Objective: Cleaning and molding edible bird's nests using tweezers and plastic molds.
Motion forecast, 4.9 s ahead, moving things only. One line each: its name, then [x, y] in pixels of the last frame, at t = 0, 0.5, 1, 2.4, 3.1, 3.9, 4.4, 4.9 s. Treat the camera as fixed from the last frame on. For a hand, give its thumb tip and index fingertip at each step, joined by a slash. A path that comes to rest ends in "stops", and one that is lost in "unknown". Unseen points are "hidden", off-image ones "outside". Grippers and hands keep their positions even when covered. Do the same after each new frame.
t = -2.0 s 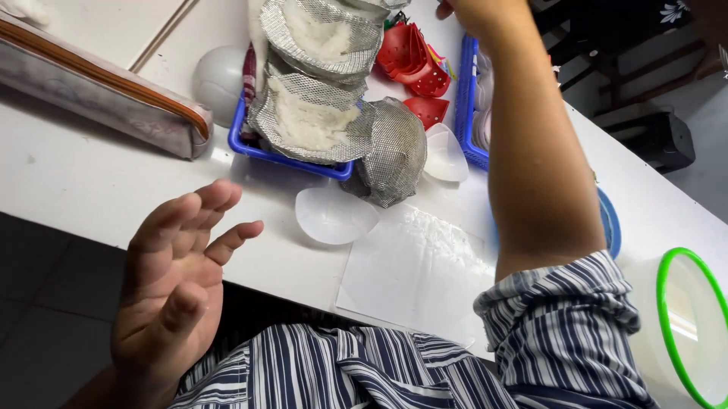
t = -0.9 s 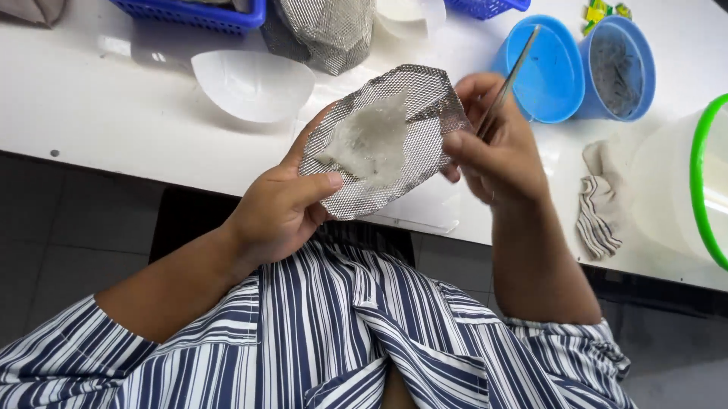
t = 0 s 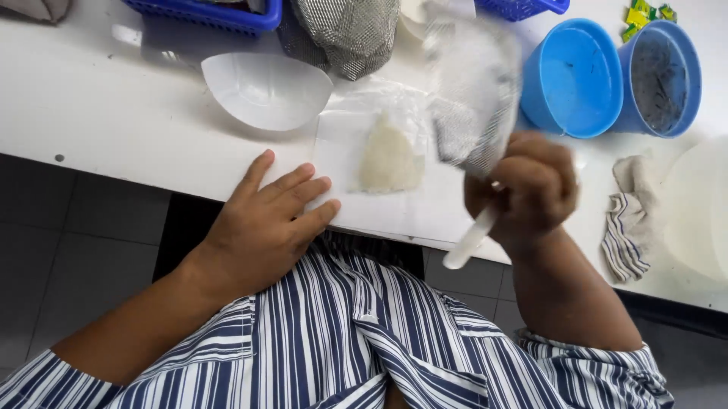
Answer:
metal tweezers: [480, 231] [442, 60] [538, 159] [466, 177] [461, 174] [462, 173] [460, 173] [590, 86]
wire mesh mold: [473, 93] [356, 71] stops
left hand: [319, 218]/[334, 207] [322, 225]/[338, 212] [372, 194]/[384, 180] [376, 214]/[396, 166] [377, 215]/[396, 166] [376, 215]/[396, 167] [376, 215]/[395, 169] [376, 215]/[403, 158]
right hand: [467, 156]/[486, 171] [437, 49]/[441, 12] [488, 160]/[501, 154] [423, 165]/[430, 161] [423, 165]/[432, 161] [424, 164]/[435, 161] [425, 164]/[436, 159] [600, 93]/[589, 95]

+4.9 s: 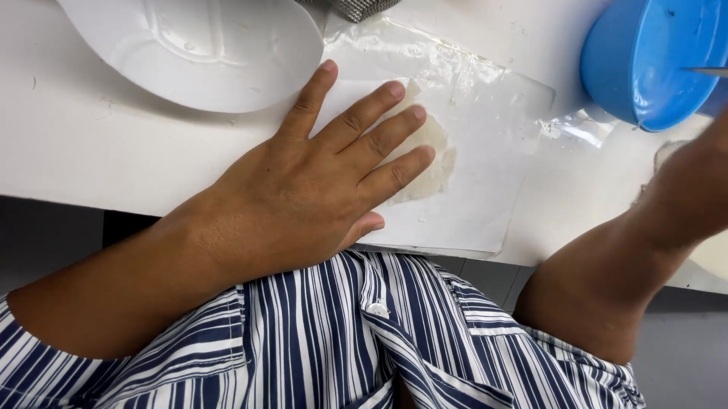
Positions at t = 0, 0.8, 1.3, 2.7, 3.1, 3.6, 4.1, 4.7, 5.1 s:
metal tweezers: [712, 72] [532, 140] [525, 145] [532, 144] [525, 137] [536, 138] [539, 135] [524, 133] [544, 138]
left hand: [378, 224]/[424, 157] [387, 224]/[420, 136] stops
right hand: [727, 89]/[703, 84] [470, 130]/[482, 117] [468, 133]/[481, 121] [471, 129]/[484, 117] stops

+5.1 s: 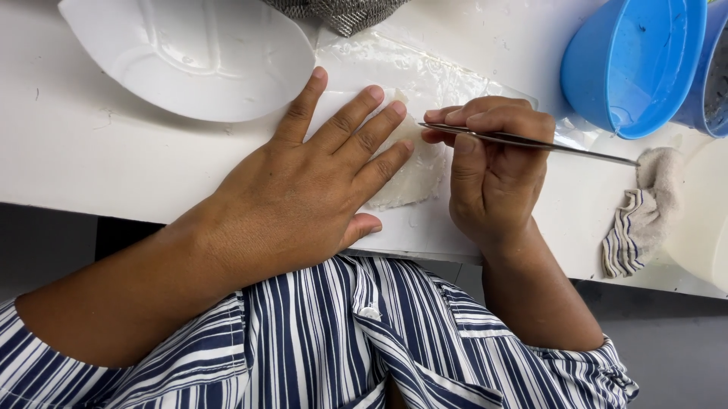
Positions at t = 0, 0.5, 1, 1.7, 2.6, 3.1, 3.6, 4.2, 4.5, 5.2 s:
metal tweezers: [528, 142] [623, 155] [634, 139] [479, 180] [464, 189] [464, 184] [682, 85] [465, 199] [469, 200] [512, 197]
left hand: [380, 226]/[410, 141] [378, 228]/[413, 144] [362, 194]/[380, 164] [358, 205]/[370, 162] [359, 204]/[372, 160] [358, 204]/[369, 163] [350, 196]/[360, 180] [360, 189]/[355, 185] stops
right hand: [460, 131]/[470, 120] [562, 118]/[579, 105] [563, 126]/[601, 99] [423, 164]/[431, 158] [420, 166]/[424, 161] [426, 164]/[432, 159] [664, 95]/[645, 94] [412, 178]/[415, 175] [415, 178]/[420, 177] [455, 166]/[465, 165]

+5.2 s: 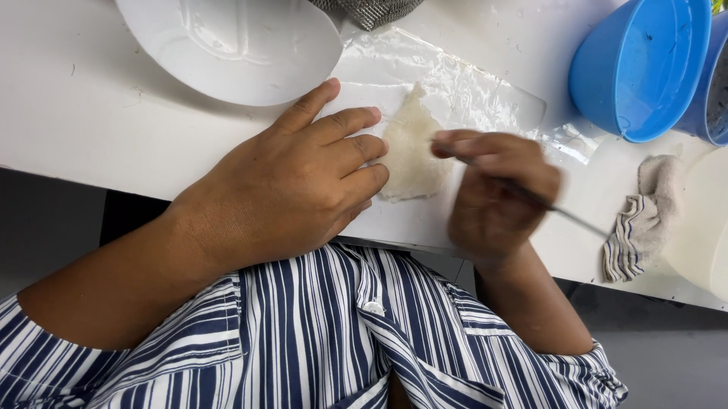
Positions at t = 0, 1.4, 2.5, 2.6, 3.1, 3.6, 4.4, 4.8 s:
metal tweezers: [526, 193] [501, 180] [636, 139] [530, 135] [513, 144] [516, 144] [521, 133] [505, 126]
left hand: [377, 182]/[368, 178] [376, 224]/[405, 158] [382, 215]/[408, 130] stops
right hand: [470, 163]/[481, 161] [455, 162]/[471, 157] [591, 108]/[609, 100] [500, 123]/[527, 115] [456, 130]/[473, 123] [460, 128]/[476, 121] [471, 117]/[493, 112] [458, 113]/[475, 104]

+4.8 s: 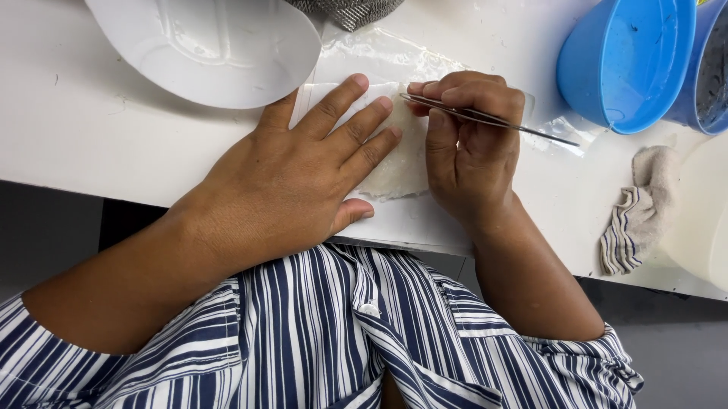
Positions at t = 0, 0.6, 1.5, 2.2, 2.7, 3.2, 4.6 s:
metal tweezers: [489, 119] [495, 120] [497, 119] [495, 120] [497, 123] hidden [682, 106]
left hand: [374, 210]/[394, 126] [374, 211]/[396, 127] [374, 211]/[395, 127] [375, 211]/[397, 127] [375, 212]/[398, 129] [388, 185]/[419, 148] [389, 171]/[394, 176]
right hand: [443, 108]/[458, 98] [445, 106]/[458, 98] [448, 105]/[462, 97] [448, 107]/[459, 99] [467, 106]/[481, 100] unknown

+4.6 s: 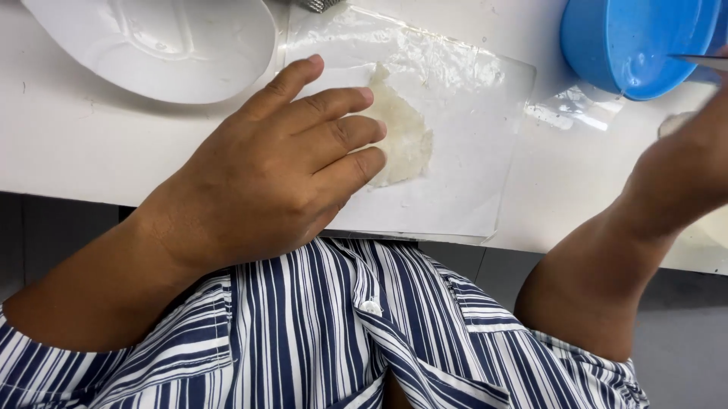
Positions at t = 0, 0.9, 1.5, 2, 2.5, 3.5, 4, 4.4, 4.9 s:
metal tweezers: [703, 60] [476, 155] [481, 162] [475, 157] [483, 143] [500, 109] [500, 99] [693, 37] [540, 147]
left hand: [366, 160]/[371, 164] [360, 192]/[380, 154] [360, 193]/[381, 155] [360, 193]/[381, 154] [367, 187]/[392, 140] [372, 198]/[400, 112] [371, 198]/[399, 112] [376, 195]/[414, 117] [403, 217]/[433, 139]
right hand: outside/[690, 64] [411, 139]/[438, 141] stops

